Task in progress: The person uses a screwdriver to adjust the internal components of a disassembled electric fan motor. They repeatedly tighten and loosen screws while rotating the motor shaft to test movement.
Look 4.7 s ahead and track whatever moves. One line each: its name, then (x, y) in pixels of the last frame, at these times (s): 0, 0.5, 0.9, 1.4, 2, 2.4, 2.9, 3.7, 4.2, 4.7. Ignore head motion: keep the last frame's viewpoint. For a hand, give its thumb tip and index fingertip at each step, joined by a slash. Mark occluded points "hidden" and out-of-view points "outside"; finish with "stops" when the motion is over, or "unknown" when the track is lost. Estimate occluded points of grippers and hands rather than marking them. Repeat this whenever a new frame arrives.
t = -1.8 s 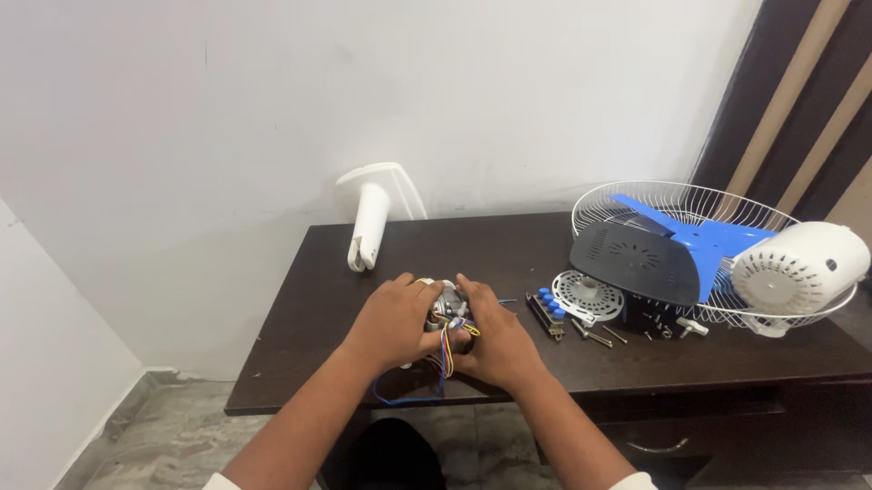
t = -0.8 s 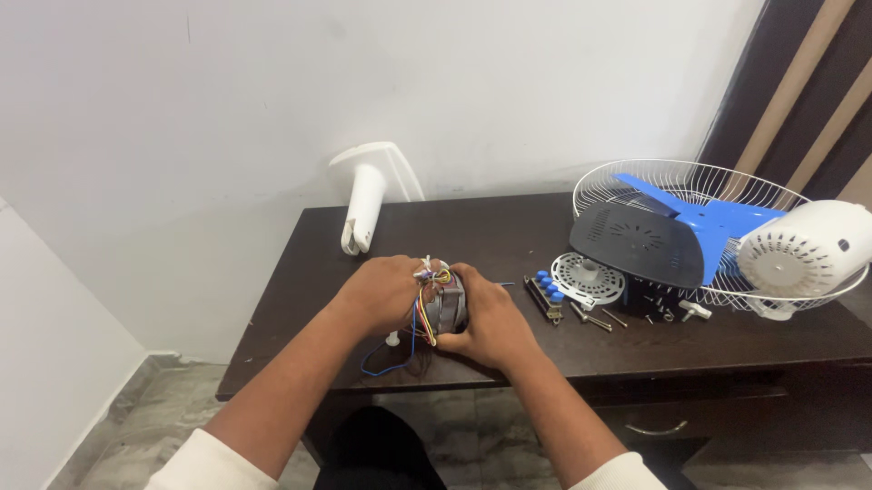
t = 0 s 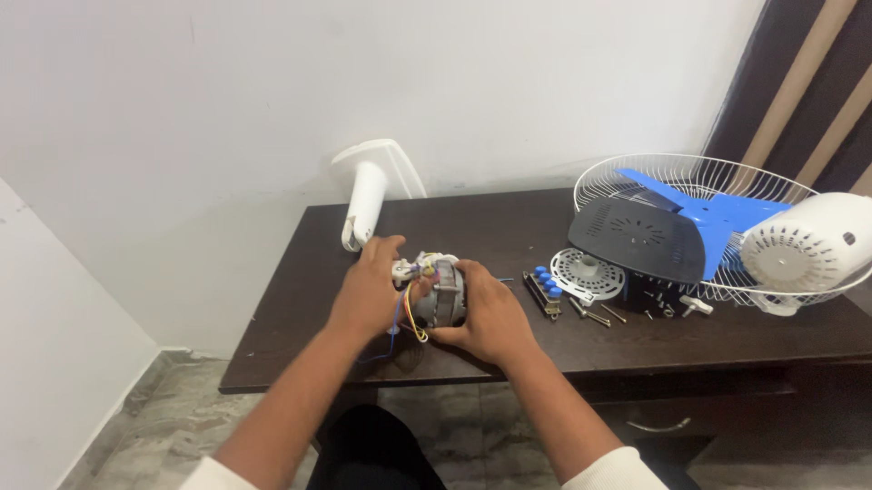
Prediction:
metal fan motor with colored wires: (433, 293) (433, 296) (432, 292) (433, 291) (436, 294) (435, 297) (431, 293) (424, 281) (420, 273) (414, 279)
left hand: (429, 283)/(404, 247) (427, 299)/(405, 259) (421, 293)/(404, 262) (434, 310)/(411, 262) (428, 277)/(414, 274) (430, 299)/(414, 270) (421, 308)/(412, 270) (419, 305)/(404, 266) (416, 304)/(397, 263) (403, 306)/(391, 265)
right hand: (430, 331)/(459, 261) (436, 338)/(446, 259) (433, 335)/(450, 260) (433, 332)/(452, 260) (442, 328)/(453, 258) (436, 328)/(451, 261) (442, 328)/(451, 259) (432, 318)/(437, 251) (429, 308)/(429, 241) (420, 288)/(435, 261)

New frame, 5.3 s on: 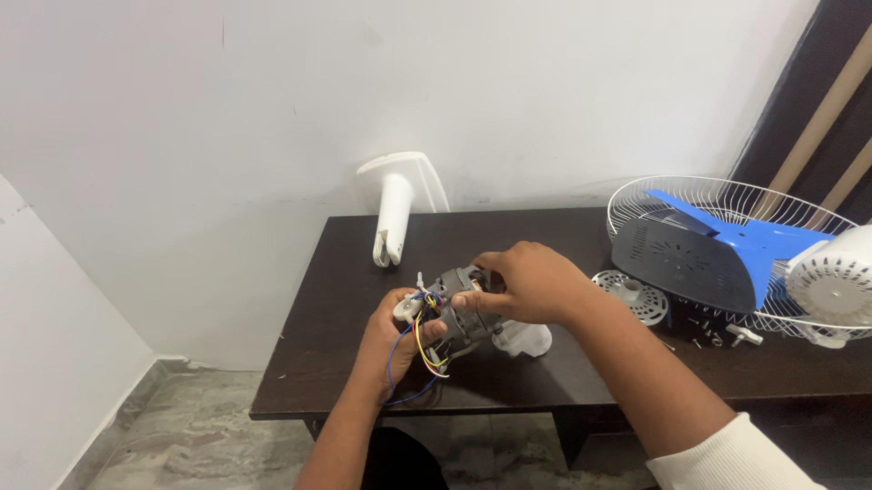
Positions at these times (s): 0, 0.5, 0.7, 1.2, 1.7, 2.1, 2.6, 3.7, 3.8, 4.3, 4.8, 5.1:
metal fan motor with colored wires: (452, 310) (453, 308) (453, 306) (453, 307) (450, 306) (449, 311) (450, 317) (488, 372) (485, 374) (487, 360) (500, 373) (497, 379)
left hand: (447, 324)/(427, 301) (440, 319)/(426, 308) (439, 317)/(427, 307) (440, 318)/(429, 308) (441, 318)/(426, 305) (435, 326)/(417, 302) (452, 350)/(413, 305) (475, 409)/(470, 335) (467, 405)/(469, 336) (469, 410)/(480, 326) (464, 406)/(498, 356) (451, 406)/(476, 337)
right hand: (458, 306)/(483, 277) (536, 271)/(539, 242) (527, 302)/(537, 266) (484, 333)/(528, 259) (499, 301)/(523, 247) (476, 336)/(522, 215) (549, 261)/(546, 298) (505, 326)/(483, 340) (508, 332)/(489, 339) (518, 348)/(520, 319) (529, 326)/(495, 348) (534, 344)/(504, 352)

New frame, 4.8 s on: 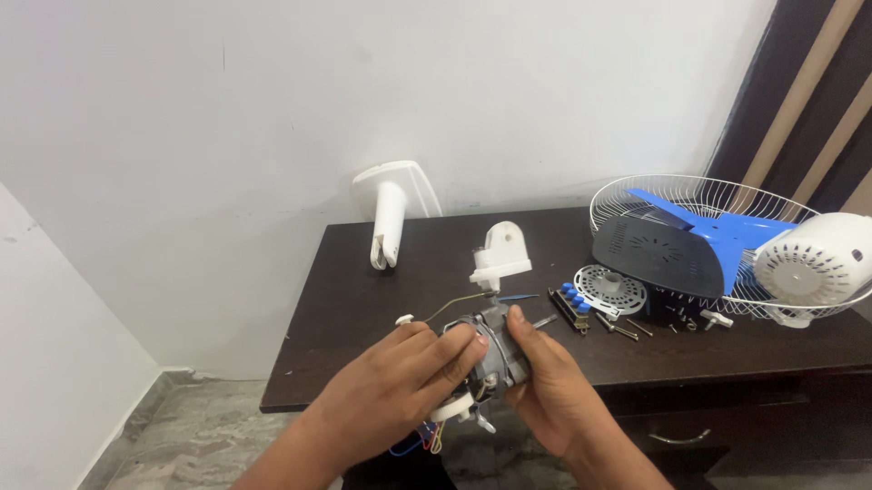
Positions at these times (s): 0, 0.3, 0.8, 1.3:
left hand: (451, 386)/(481, 338) (441, 388)/(461, 322) (468, 341)/(448, 321) (435, 312)/(452, 365)
right hand: (513, 313)/(484, 336) (519, 330)/(492, 339) (528, 338)/(531, 316) (521, 342)/(539, 309)

